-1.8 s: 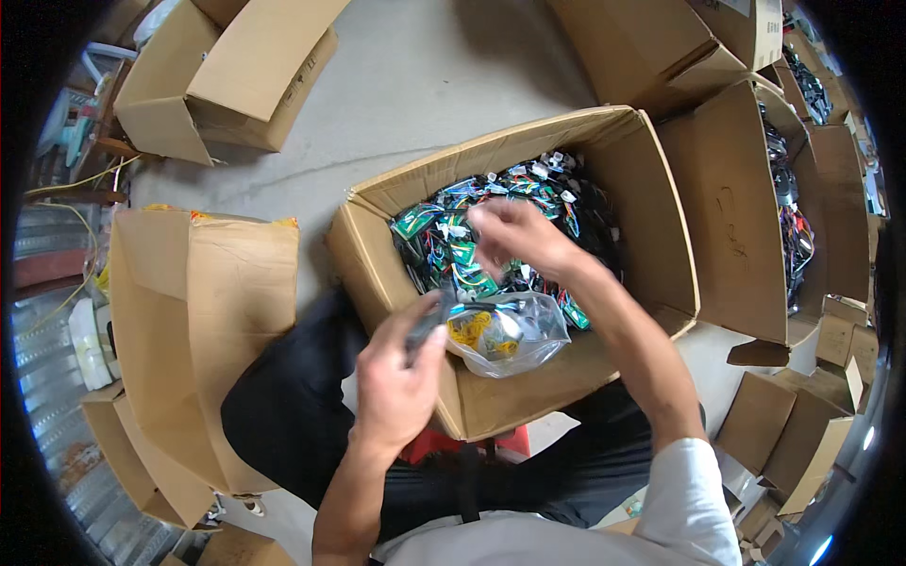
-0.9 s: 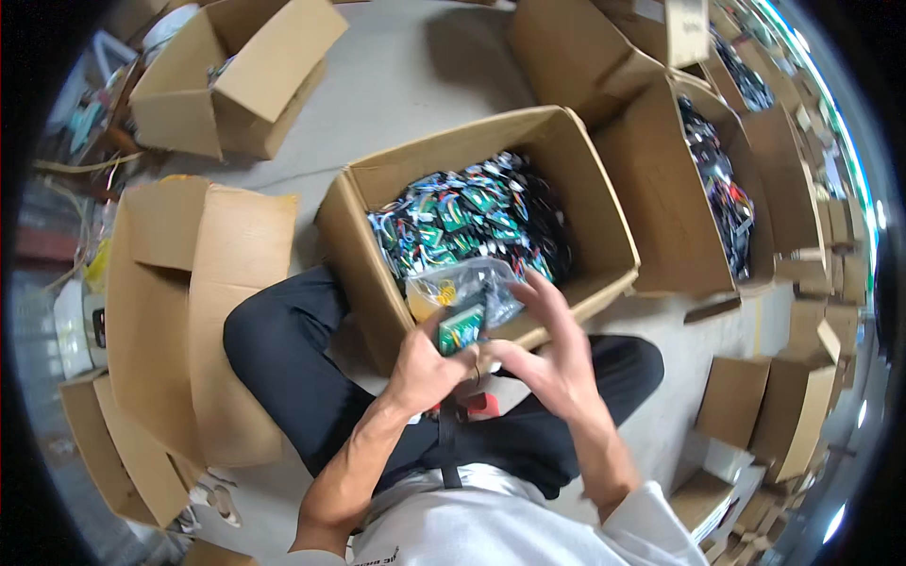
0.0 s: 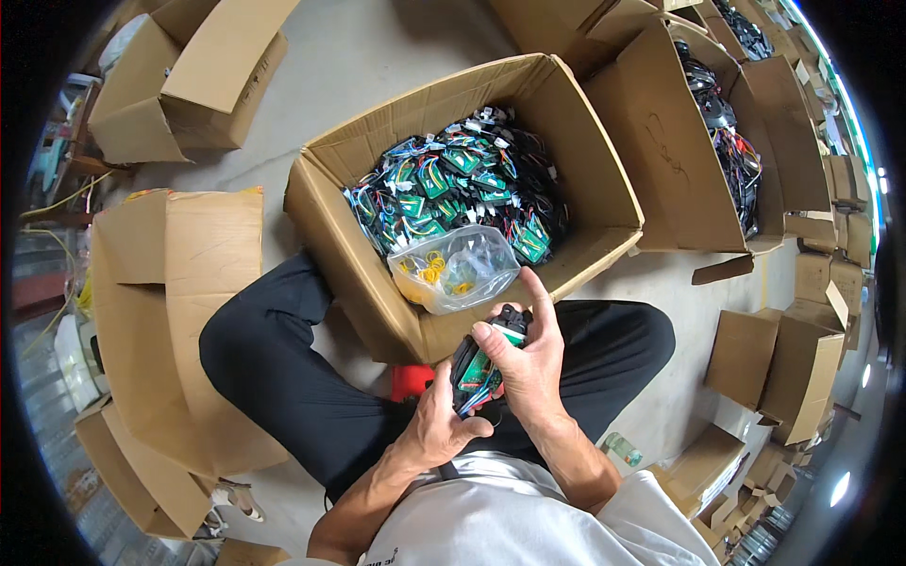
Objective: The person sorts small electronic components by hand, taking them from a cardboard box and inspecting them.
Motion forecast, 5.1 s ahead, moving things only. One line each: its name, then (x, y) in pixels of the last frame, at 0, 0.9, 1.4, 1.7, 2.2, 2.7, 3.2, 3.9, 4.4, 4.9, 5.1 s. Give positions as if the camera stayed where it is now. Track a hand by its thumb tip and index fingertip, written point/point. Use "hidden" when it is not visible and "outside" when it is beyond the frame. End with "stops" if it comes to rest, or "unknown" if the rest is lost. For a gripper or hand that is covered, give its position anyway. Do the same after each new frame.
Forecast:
LCD display module with green circuit board and wires: (477, 365) (365, 319) (438, 354) (439, 355) (446, 358) (438, 317) (449, 343) (424, 358) (160, 330) hidden hidden
LCD display module with green circuit board and wires: (487, 362) (366, 327) (427, 363) (436, 364) (446, 365) (444, 320) (429, 340) (431, 363) (157, 329) hidden hidden
LCD display module with green circuit board and wires: hidden hidden hidden hidden hidden hidden hidden hidden hidden (479, 163) (451, 161)
yellow rubber band: hidden hidden (469, 334) (485, 360) (488, 395) (463, 397) (477, 377) (428, 360) hidden hidden hidden
left hand: (502, 407)/(464, 358) (353, 345)/(370, 332) (402, 374)/(448, 355) (415, 379)/(448, 358) (419, 383)/(442, 371) (422, 332)/(434, 347) (411, 358)/(462, 360) (405, 383)/(411, 374) (159, 335)/(171, 336) (124, 336)/(122, 325) (231, 305)/(232, 282)
right hand: (473, 330)/(521, 276) (452, 262)/(453, 263) (472, 342)/(475, 345) (485, 370)/(486, 379) (553, 342)/(528, 349) (491, 464)/(482, 431) (607, 334)/(555, 310) (494, 462)/(474, 400) (478, 254)/(482, 254) (486, 196)/(495, 182) (460, 167)/(468, 156)

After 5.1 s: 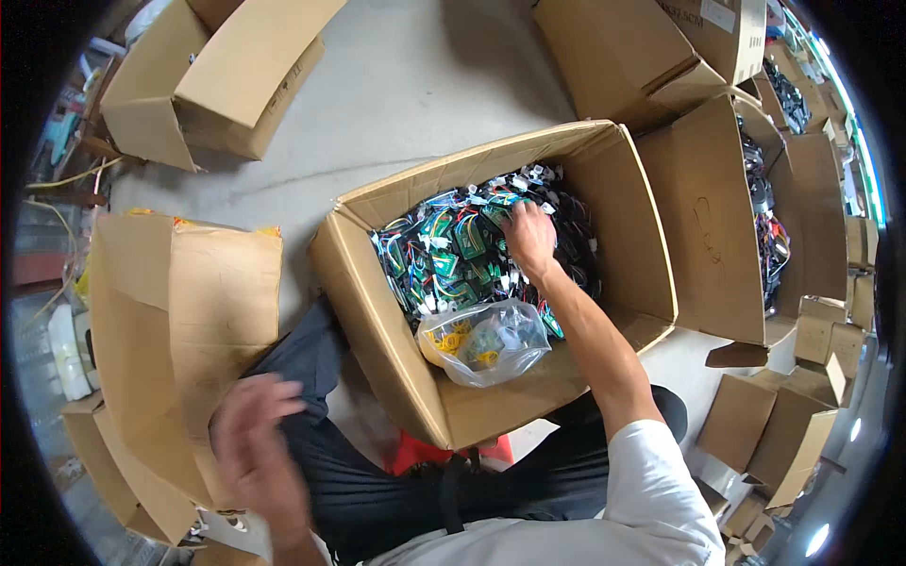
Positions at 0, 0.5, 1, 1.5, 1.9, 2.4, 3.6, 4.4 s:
LCD display module with green circuit board and wires: (500, 215) (495, 295) (473, 306) (482, 381) (525, 447) (529, 453) (402, 405) (427, 470)
LCD display module with green circuit board and wires: hidden hidden (577, 216) (503, 393) (534, 456) (534, 457) (397, 417) (413, 469)
left hand: (266, 403)/(264, 372) (474, 284)/(516, 298) (459, 311)/(466, 295) (505, 383)/(502, 358) (544, 503)/(532, 430) (531, 483)/(520, 459) (402, 438)/(416, 407) (399, 501)/(440, 470)
right hand: (510, 224)/(519, 213) (519, 344)/(507, 323) (567, 232)/(575, 235) (537, 450)/(574, 398) (556, 419)/(581, 369) (542, 431)/(572, 390) (495, 329)/(500, 327) (534, 463)/(505, 433)

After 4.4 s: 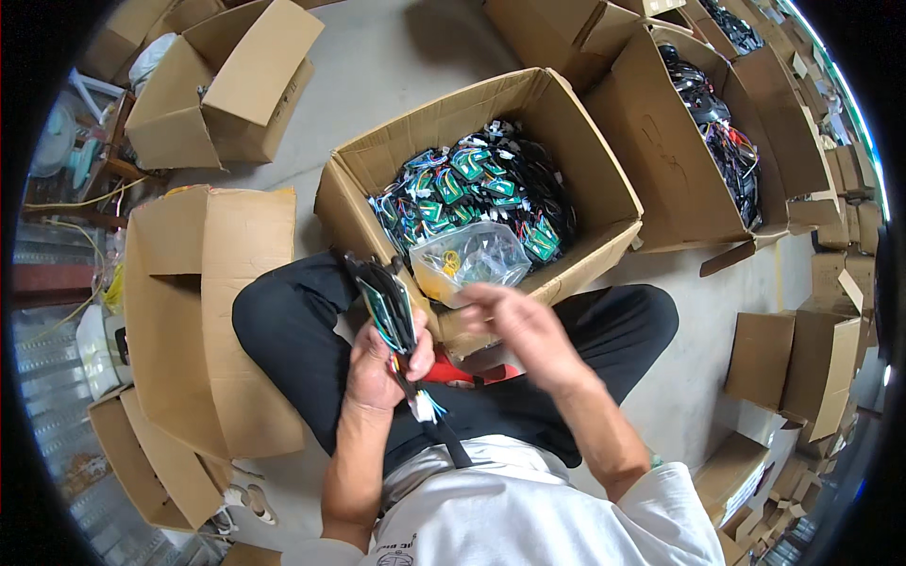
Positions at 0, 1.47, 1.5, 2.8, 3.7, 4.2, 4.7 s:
LCD display module with green circuit board and wires: (392, 301) (441, 317) (445, 324) hidden hidden hidden hidden
LCD display module with green circuit board and wires: (382, 307) (437, 326) (442, 331) (196, 348) hidden hidden hidden
LCD display module with green circuit board and wires: hidden hidden hidden hidden (449, 232) (426, 242) (468, 227)
LCD display module with green circuit board and wires: hidden hidden hidden hidden hidden (499, 187) (516, 155)
left hand: (369, 335)/(410, 319) (425, 348)/(413, 318) (428, 350)/(413, 320) (202, 361)/(201, 365) (420, 234)/(442, 237) (413, 236)/(419, 225) (440, 231)/(453, 219)
right hand: (495, 305)/(470, 293) (629, 251)/(520, 224) (636, 262)/(516, 221) (455, 238)/(465, 233) (475, 282)/(458, 270) (506, 199)/(505, 180) (530, 169)/(526, 150)

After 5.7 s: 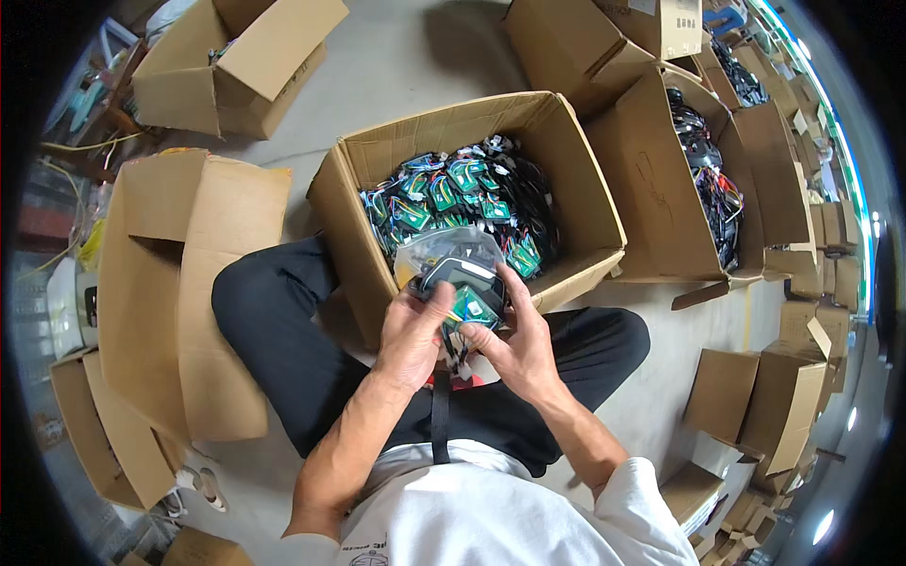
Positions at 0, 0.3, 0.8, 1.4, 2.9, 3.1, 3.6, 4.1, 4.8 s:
LCD display module with green circuit board and wires: (460, 276) (434, 257) (536, 312) (553, 347) (555, 327) (532, 330) (514, 324) (508, 343) (395, 279)
LCD display module with green circuit board and wires: (470, 304) (498, 285) (527, 310) (537, 355) (542, 327) (542, 330) (520, 328) (511, 346) (392, 285)
left hand: (435, 283)/(456, 273) (384, 274)/(413, 258) (525, 385)/(528, 327) (503, 381)/(511, 333) (514, 369)/(514, 347) (492, 325)/(497, 318) (497, 341)/(506, 341) (508, 361)/(495, 332) (386, 295)/(395, 301)
right hand: (473, 325)/(503, 267) (518, 307)/(502, 291) (537, 322)/(508, 289) (546, 329)/(536, 307) (560, 328)/(538, 306) (559, 329)/(555, 308) (541, 330)/(533, 321) (521, 316)/(527, 304) (455, 254)/(458, 251)

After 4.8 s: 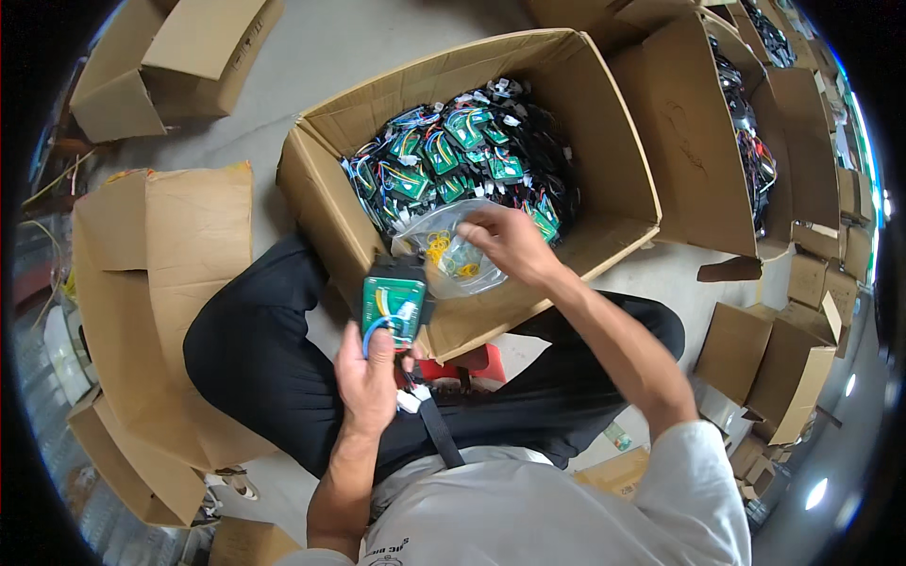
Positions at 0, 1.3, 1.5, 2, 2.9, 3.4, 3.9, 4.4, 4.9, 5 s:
LCD display module with green circuit board and wires: (395, 300) (390, 305) (441, 311) (484, 381) (462, 342) (487, 397) (474, 361) (437, 388) (190, 285) (173, 318)
LCD display module with green circuit board and wires: (392, 308) (384, 313) (436, 320) (482, 391) (455, 349) (483, 406) (468, 369) (434, 393) (187, 282) (172, 316)
yellow rubber band: hidden (462, 240) (477, 304) (542, 370) (478, 422) (549, 406) (492, 372) (428, 384) hidden hidden
left hand: (386, 329)/(398, 322) (370, 337)/(393, 314) (412, 343)/(440, 317) (465, 411)/(457, 379) (449, 378)/(445, 361) (475, 419)/(470, 377) (448, 396)/(447, 362) (390, 399)/(415, 362) (183, 292)/(194, 292) (176, 327)/(188, 330)
right hand: (464, 240)/(467, 231) (462, 248)/(470, 251) (475, 316)/(483, 321) (601, 348)/(551, 350) (501, 467)/(500, 460) (703, 347)/(609, 290) (524, 435)/(535, 410) (515, 360)/(453, 298) (507, 182)/(505, 186) (464, 197)/(471, 196)

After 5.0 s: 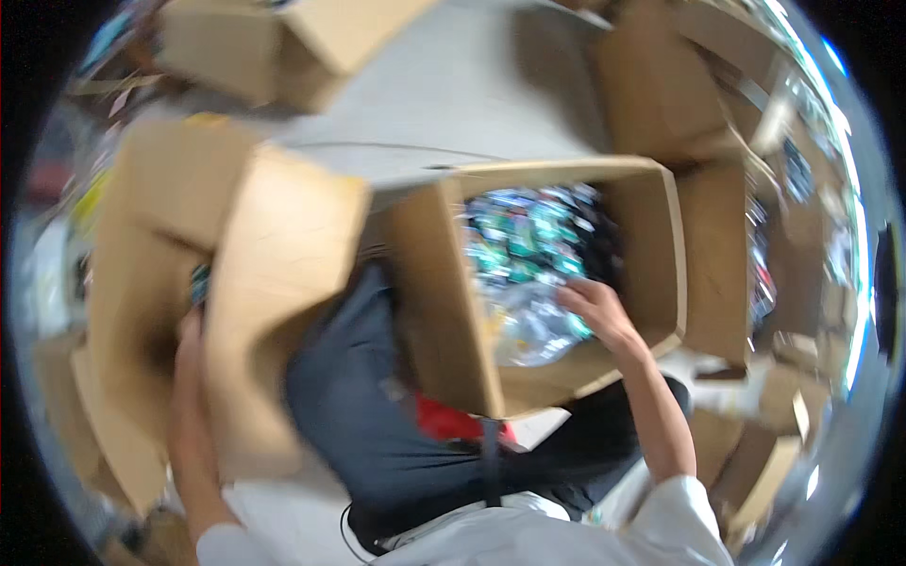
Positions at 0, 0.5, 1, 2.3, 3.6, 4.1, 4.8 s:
LCD display module with green circuit board and wires: hidden (580, 267) (631, 280) (599, 406) (650, 482) (640, 462) (623, 446)
LCD display module with green circuit board and wires: hidden hidden hidden (609, 434) (643, 480) (636, 459) (619, 445)
left hand: (200, 295)/(210, 303) (294, 341)/(288, 290) (642, 273)/(625, 229) (621, 391)/(625, 378) (619, 530)/(628, 465) (617, 491)/(623, 459) (603, 476)/(615, 439)
right hand: (564, 294)/(562, 292) (575, 282)/(581, 260) (650, 283)/(640, 245) (610, 442)/(661, 424) (689, 457)/(687, 413) (678, 440)/(666, 400) (658, 413)/(642, 397)

